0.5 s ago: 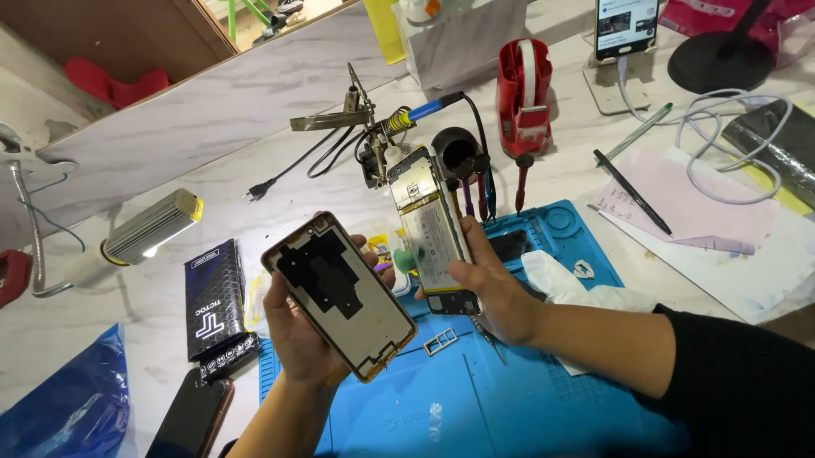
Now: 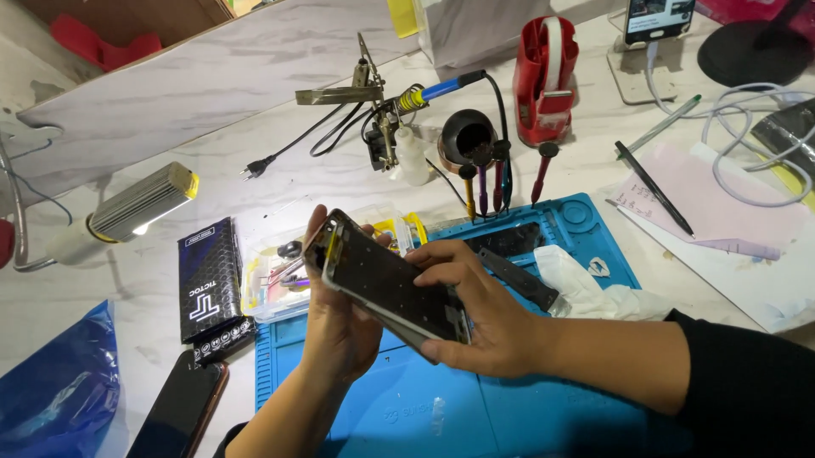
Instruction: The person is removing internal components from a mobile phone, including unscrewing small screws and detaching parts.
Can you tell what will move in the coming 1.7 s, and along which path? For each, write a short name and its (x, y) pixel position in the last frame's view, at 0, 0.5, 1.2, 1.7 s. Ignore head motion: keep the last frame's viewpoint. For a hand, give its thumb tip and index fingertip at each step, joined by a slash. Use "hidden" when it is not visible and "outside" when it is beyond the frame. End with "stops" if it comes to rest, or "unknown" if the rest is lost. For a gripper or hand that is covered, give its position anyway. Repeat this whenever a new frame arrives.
pink phone back cover: (372, 309) (408, 271) (404, 256) (403, 269)
opened phone body with exposed battery: (395, 288) (420, 242) (414, 234) (414, 259)
left hand: (326, 290)/(324, 211) (370, 261)/(337, 218) (348, 247)/(328, 216) (353, 245)/(335, 219)
right hand: (426, 342)/(418, 281) (452, 268)/(422, 240) (452, 241)/(414, 239) (439, 287)/(409, 261)

